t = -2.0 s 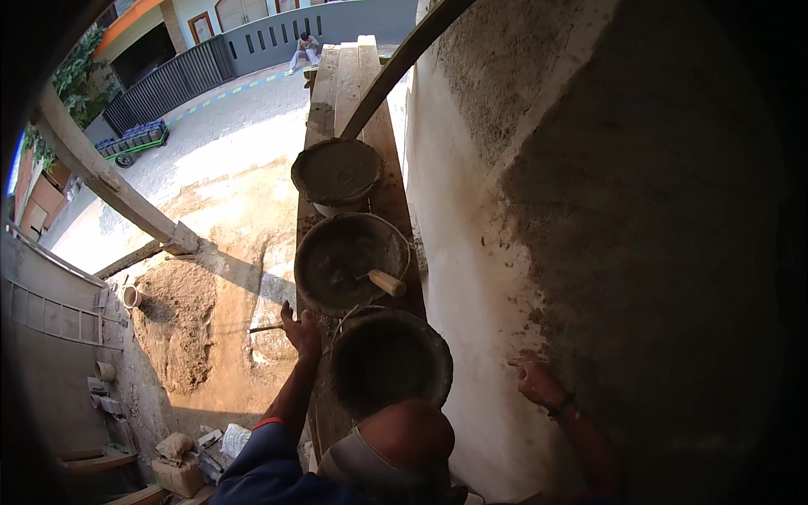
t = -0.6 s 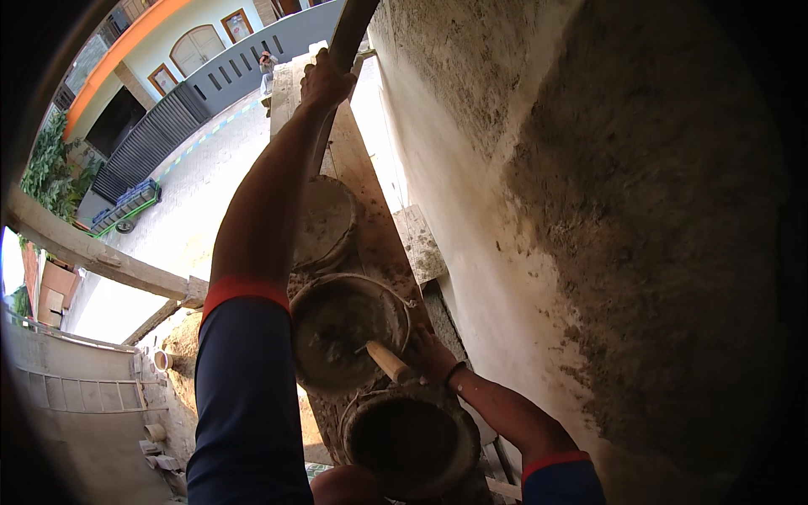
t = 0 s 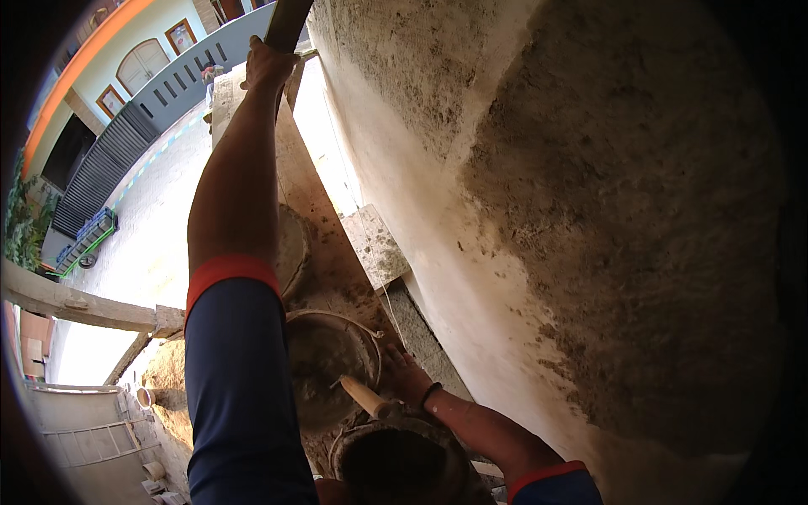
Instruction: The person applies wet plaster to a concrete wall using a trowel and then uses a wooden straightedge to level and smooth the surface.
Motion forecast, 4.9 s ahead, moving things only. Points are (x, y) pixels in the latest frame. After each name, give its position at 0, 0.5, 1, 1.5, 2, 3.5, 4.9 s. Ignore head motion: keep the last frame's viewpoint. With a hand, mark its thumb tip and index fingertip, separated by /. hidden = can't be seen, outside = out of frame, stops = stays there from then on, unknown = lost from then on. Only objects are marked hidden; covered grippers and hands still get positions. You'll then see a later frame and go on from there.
long wooden straightedge: (280, 40) (257, 47) hidden hidden (587, 473) (551, 413) (619, 411)
left hand: (297, 54)/(260, 40) (280, 55)/(247, 43) unknown
right hand: (390, 386)/(380, 367) (389, 381)/(376, 364) (385, 385)/(367, 361) (483, 421)/(553, 366) (577, 500)/(603, 487) (604, 491)/(601, 484) (645, 502)/(646, 494)

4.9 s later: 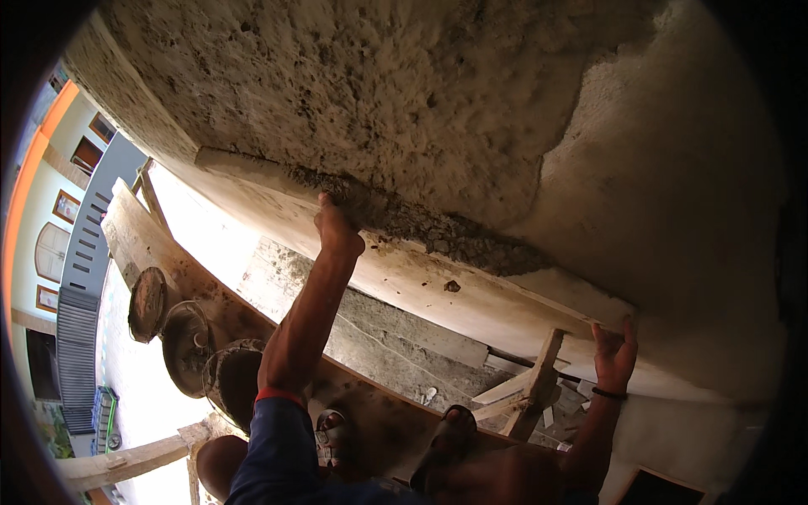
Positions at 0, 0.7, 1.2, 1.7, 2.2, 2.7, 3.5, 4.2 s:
long wooden straightedge: (417, 240) (312, 290) (113, 389) hidden (103, 487) hidden (293, 365) (395, 251)
left hand: (320, 198)/(341, 194) (224, 276)/(256, 257) (60, 386)/(71, 348) unknown
right hand: (629, 323)/(624, 313) (733, 352)/(716, 333) (498, 367)/(469, 356) (286, 400)/(299, 400) (349, 373)/(370, 365) (364, 435)/(378, 417) (610, 398)/(590, 393) (563, 319)/(553, 308)

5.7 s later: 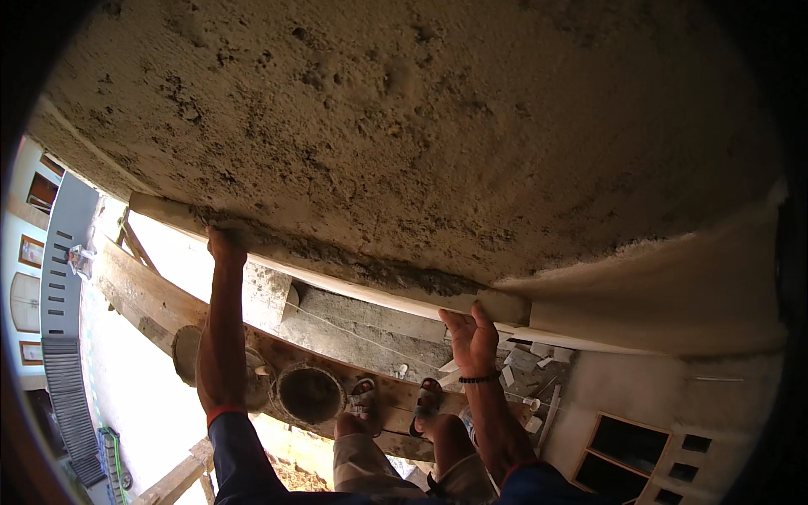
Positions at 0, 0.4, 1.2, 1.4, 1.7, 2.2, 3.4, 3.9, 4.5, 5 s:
long wooden straightedge: (322, 263) (332, 254) (307, 435) (290, 467) outside outside outside (297, 431) (367, 302) (350, 276)
left hand: (209, 221)/(223, 210) (217, 216)/(237, 204) (211, 457)/(219, 432) outside/(226, 483) outside outside outside (238, 444)/(242, 415) (305, 286)/(318, 284) (284, 258)/(294, 258)
right hand: (478, 302)/(470, 295) (574, 317)/(560, 303) (490, 380)/(479, 371) (440, 369)/(426, 367) (361, 386)/(353, 388) (351, 406)/(358, 393) (388, 415)/(392, 413) (502, 384)/(485, 384) (488, 334)/(479, 326) (479, 317)/(468, 309)

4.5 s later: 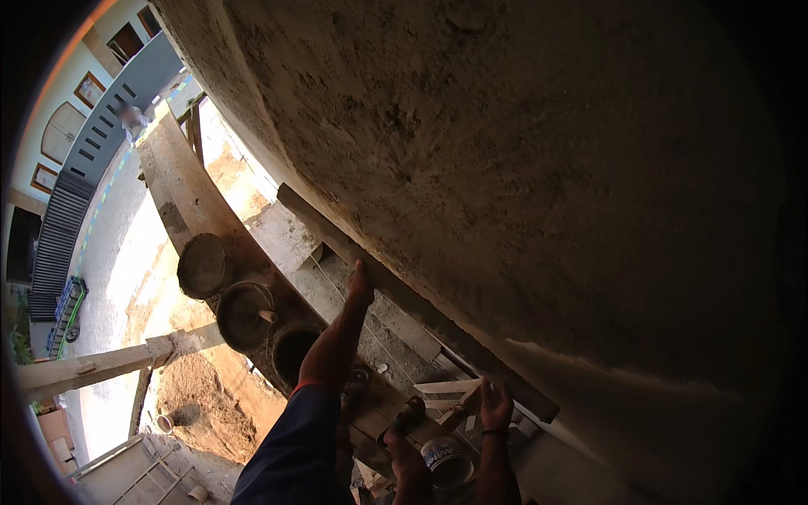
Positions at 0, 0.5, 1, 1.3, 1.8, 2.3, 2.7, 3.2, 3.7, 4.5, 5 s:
long wooden straightedge: (410, 303) (410, 272) (385, 215) (434, 262) (413, 198) (479, 254) (565, 79) (617, 123) outside (210, 463) (151, 498)
left hand: (357, 258)/(368, 261) (350, 219)/(358, 224) (271, 110)/(288, 119) (347, 183)/(354, 197) (253, 64)/(271, 84) (293, 98)/(317, 110) outside outside unknown
right hand: (505, 386)/(500, 375) (508, 369)/(501, 356) (514, 340)/(511, 326) (562, 392)/(558, 374) (577, 362)/(565, 346) (610, 400)/(606, 382) (761, 371)/(744, 332) (739, 420)/(736, 386) unknown

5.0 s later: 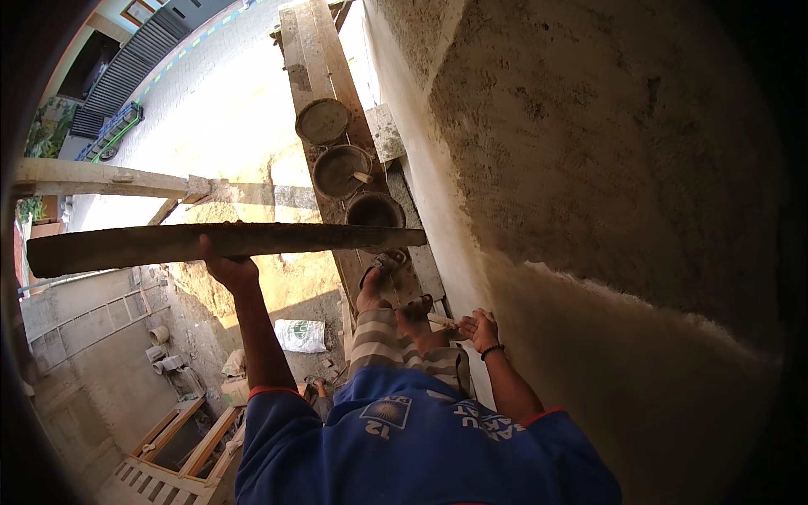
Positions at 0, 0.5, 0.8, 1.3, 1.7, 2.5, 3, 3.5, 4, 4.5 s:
long wooden straightedge: (234, 240) (264, 217) (291, 207) (272, 213) (254, 240) (282, 248) (265, 250) (265, 267) (275, 290) (304, 305)
wooden-handled trowel: (357, 175) (357, 175) (357, 175) (357, 175) (357, 175) (359, 174) (363, 190) (360, 185) (324, 266) (344, 287)
left hand: (200, 241)/(214, 226) (289, 217)/(278, 214) (333, 215)/(318, 209) (315, 218)/(301, 213) (296, 236)/(280, 223) (252, 277)/(245, 248) (275, 265)/(251, 242) (308, 272)/(281, 235) (321, 275)/(306, 267) (310, 289)/(296, 279)
right hand: (475, 312)/(476, 309) (471, 311)/(474, 305) (480, 322)/(484, 315) (474, 319)/(475, 317) (437, 273)/(437, 273) (367, 188)/(366, 178) (379, 200)/(380, 199) (374, 210)/(373, 214) (361, 319)/(350, 272) (365, 327)/(359, 296)

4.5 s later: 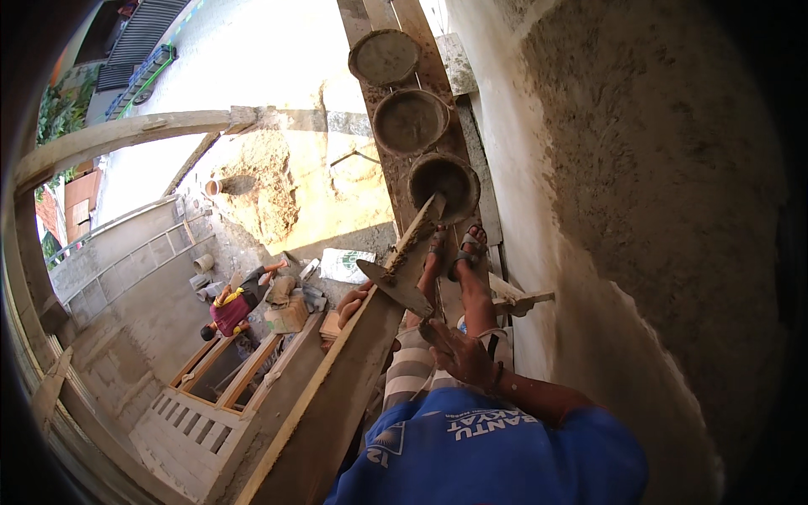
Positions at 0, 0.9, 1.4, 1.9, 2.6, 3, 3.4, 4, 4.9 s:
long wooden straightedge: (366, 335) (353, 297) (312, 319) (337, 316) (338, 302) (309, 313) (154, 222) hidden outside
wooden-handled trowel: (417, 312) (453, 221) (450, 220) (316, 440) (450, 208) (468, 196) (537, 262) (541, 312) hidden
left hand: (374, 315)/(356, 299) (362, 322)/(333, 304) (331, 322)/(306, 292) (340, 320)/(331, 293) (314, 326)/(327, 308) (222, 420)/(203, 382) (74, 342)/(58, 250) unknown
right hand: (434, 355)/(433, 322) (458, 241)/(464, 223) (469, 259)/(473, 232) (456, 441)/(413, 410) (470, 228)/(467, 210) (473, 217)/(478, 208) (532, 279)/(536, 267) (530, 328)/(533, 320) unknown

